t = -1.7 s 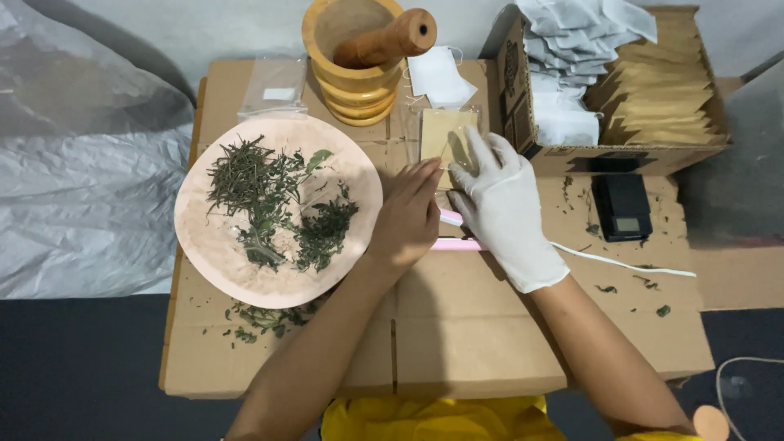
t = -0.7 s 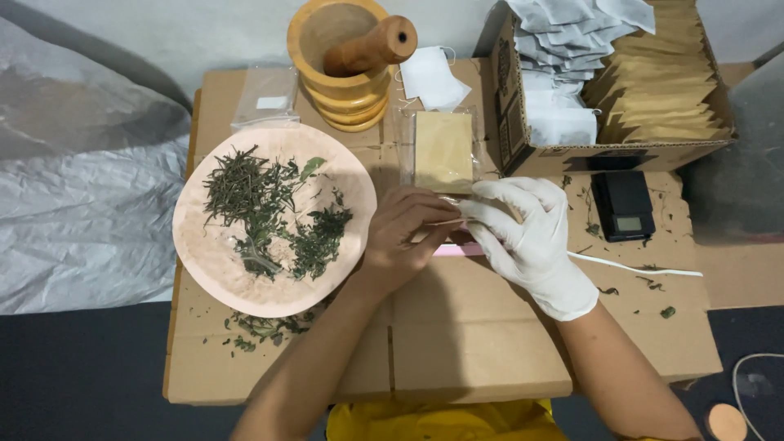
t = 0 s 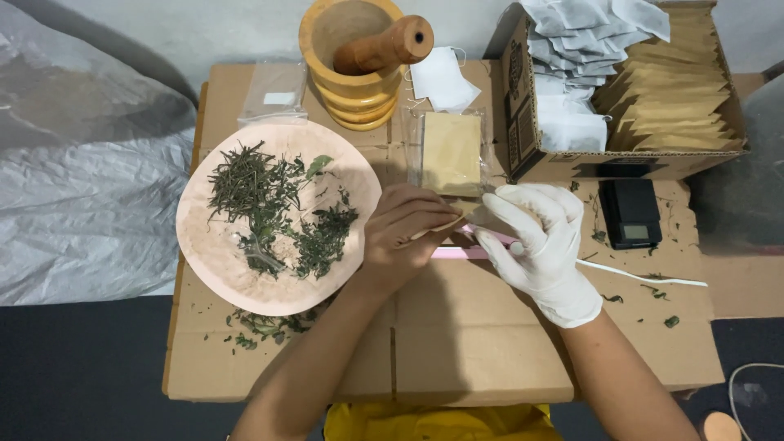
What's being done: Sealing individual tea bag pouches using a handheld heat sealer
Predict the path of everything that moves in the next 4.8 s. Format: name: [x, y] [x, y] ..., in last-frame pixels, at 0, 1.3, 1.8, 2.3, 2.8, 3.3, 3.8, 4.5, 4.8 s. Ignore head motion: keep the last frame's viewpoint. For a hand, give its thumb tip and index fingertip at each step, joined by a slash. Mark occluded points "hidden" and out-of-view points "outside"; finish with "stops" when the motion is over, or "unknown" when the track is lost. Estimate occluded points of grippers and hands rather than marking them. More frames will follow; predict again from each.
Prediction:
brown paper pouch: [451, 217] [459, 222] [445, 256] [408, 205] [437, 236] [449, 244] [453, 249] [433, 216] [443, 221]
left hand: [460, 214]/[454, 221] [453, 219]/[462, 217] [472, 248]/[479, 232] [449, 235]/[468, 222] [470, 255]/[459, 173] [447, 255]/[458, 216] [440, 245]/[459, 216] [422, 232]/[438, 180] [431, 242]/[447, 186]
right hand: [480, 235]/[489, 198] [478, 223]/[486, 215] [463, 266]/[466, 257] [434, 294]/[457, 243] [445, 278]/[451, 240] [441, 271]/[478, 257] [447, 270]/[447, 239] [451, 268]/[446, 242] [448, 265]/[454, 253]

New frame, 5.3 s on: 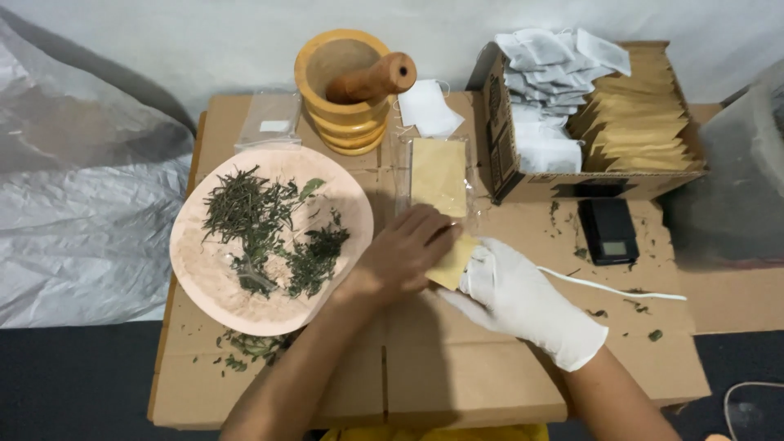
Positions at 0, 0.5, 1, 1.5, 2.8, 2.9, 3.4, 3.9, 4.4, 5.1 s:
brown paper pouch: [450, 262] [449, 286] [425, 314] [433, 318] [475, 233] [477, 239] [468, 259] [456, 247] [451, 251] [454, 190]
left hand: [445, 257]/[455, 237] [407, 279]/[447, 236] [419, 261]/[454, 252] [421, 264]/[447, 249] [422, 243]/[453, 197] [430, 249]/[463, 205] [435, 251]/[474, 228] [436, 238]/[470, 213] [434, 233]/[458, 218] [498, 208]/[443, 170]
right hand: [432, 288]/[456, 284] [465, 327]/[480, 327] [452, 323]/[472, 313] [483, 322]/[495, 315] [445, 293]/[480, 266] [445, 295]/[480, 272] [440, 303]/[463, 277] [442, 290]/[467, 280] [440, 286]/[463, 282] [559, 133]/[571, 116]

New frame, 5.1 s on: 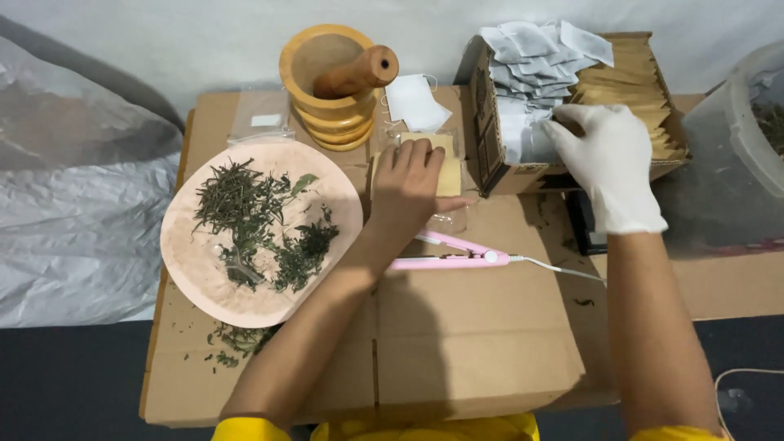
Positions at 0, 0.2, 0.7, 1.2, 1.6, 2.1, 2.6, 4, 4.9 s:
brown paper pouch: [435, 178] [433, 168] [424, 173] [409, 174] stops
white filled tea bag: [537, 141] [523, 140] [521, 134] [532, 127] [433, 187] [376, 180] [414, 205] [436, 239] [415, 248]
pink handheld heat sealer: [456, 254] [456, 254] [456, 254] [456, 254] [456, 254] [446, 253] [451, 199] [453, 224] [451, 229]
left hand: [485, 199]/[429, 163] [473, 202]/[432, 148] [473, 203]/[435, 151] [466, 182]/[458, 151] [434, 187]/[442, 186] [390, 188]/[386, 178] [421, 210]/[417, 197] [436, 241]/[442, 235] [437, 240]/[441, 228]
right hand: [542, 124]/[555, 108] [517, 134]/[527, 125] [512, 140]/[518, 128] [551, 117]/[557, 111] [483, 186]/[483, 135] [453, 278]/[459, 235] [447, 229]/[450, 171] [448, 241]/[469, 224] [449, 243]/[472, 225]

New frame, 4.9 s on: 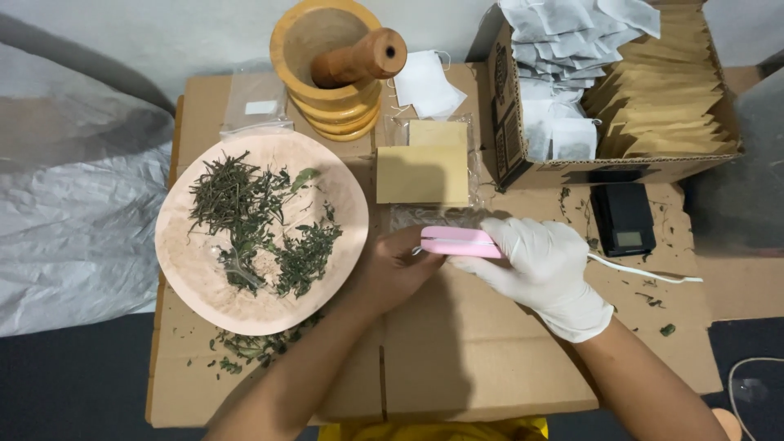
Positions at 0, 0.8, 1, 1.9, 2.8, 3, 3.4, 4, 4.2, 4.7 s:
white filled tea bag: [423, 251] [442, 263] [442, 262] [443, 241] [393, 230] [404, 230] [444, 278] [441, 274] [445, 272] [438, 276]
pink handheld heat sealer: [463, 241] [467, 237] [469, 239] [474, 239] [499, 223] [493, 225] [470, 247] [467, 242] [468, 242] [475, 253]
left hand: [447, 244]/[451, 231] [441, 250]/[430, 270] [446, 250]/[425, 276] [442, 242]/[444, 248] [377, 238]/[399, 242] [411, 216]/[411, 226] [455, 251]/[421, 282] [450, 242]/[438, 267] [447, 245]/[434, 271] [446, 256]/[415, 291]
right hand: [460, 249]/[486, 229] [460, 250]/[472, 244] [464, 252]/[479, 235] [462, 255]/[480, 229] [490, 233]/[498, 227] [482, 243]/[500, 224] [468, 262]/[486, 244] [461, 260]/[479, 242] [461, 256]/[480, 249] [457, 267]/[479, 253]

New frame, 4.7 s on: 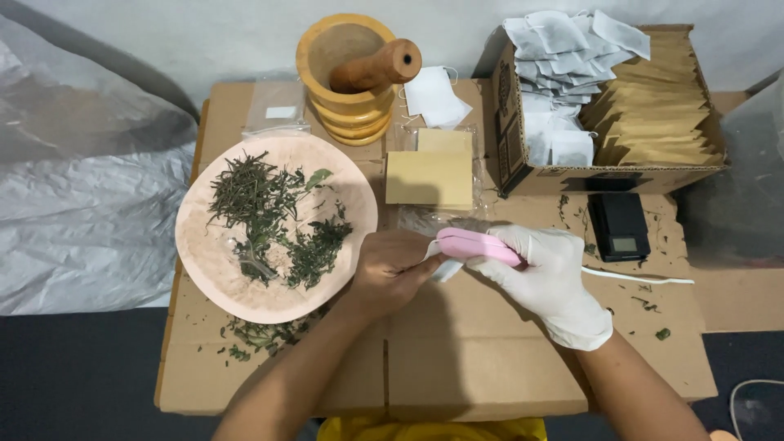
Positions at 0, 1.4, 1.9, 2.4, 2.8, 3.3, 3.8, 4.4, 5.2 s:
brown paper pouch: [429, 179] [429, 179] [429, 179] [442, 181] [454, 256] [440, 258] [421, 258] stops
white filled tea bag: [445, 265] [443, 253] [463, 210] [531, 178] [519, 220] [487, 246] [471, 258] [451, 274] hidden
pink handheld heat sealer: [479, 247] [484, 272] stops
left hand: [453, 246]/[423, 280] [454, 253]/[455, 244] [469, 232]/[464, 199] [462, 219]/[470, 145] [461, 285]/[484, 208] [439, 270]/[464, 209] [434, 274]/[455, 201] [437, 301]/[447, 205] [433, 280]/[457, 214]
right hand: [463, 259]/[483, 247] [454, 257]/[473, 202] [486, 204]/[489, 200] [541, 185]/[542, 183] [529, 221]/[541, 214] [499, 242]/[501, 239] [496, 268]/[487, 262] [455, 281]/[443, 267] [446, 277]/[432, 258]

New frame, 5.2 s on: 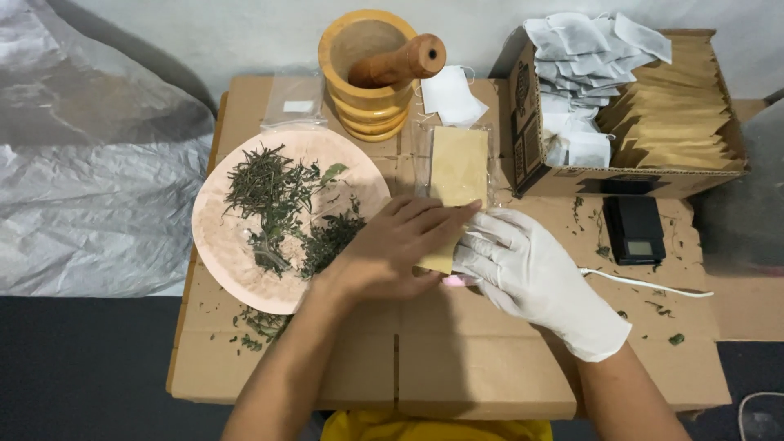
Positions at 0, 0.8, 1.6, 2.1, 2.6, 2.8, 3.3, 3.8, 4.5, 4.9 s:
brown paper pouch: [439, 255] [433, 262] [447, 268] [443, 253] [453, 261] [445, 249] [441, 244] [440, 245] [444, 242] [450, 244]
left hand: [451, 277]/[477, 211] [419, 266]/[475, 201] [422, 277]/[479, 207] [430, 269]/[465, 191] [434, 276]/[468, 198] [435, 270]/[463, 187] [444, 265]/[461, 179] [445, 266]/[462, 183] [445, 264]/[461, 179] [471, 275]/[470, 215]
right hand: [465, 274]/[451, 254] [454, 277]/[443, 265] [457, 291]/[443, 270] [461, 278]/[472, 270] [441, 275]/[421, 256] [458, 270]/[454, 259] [474, 281]/[477, 239] [459, 282]/[471, 255] [463, 272]/[471, 229] [480, 257]/[484, 248]

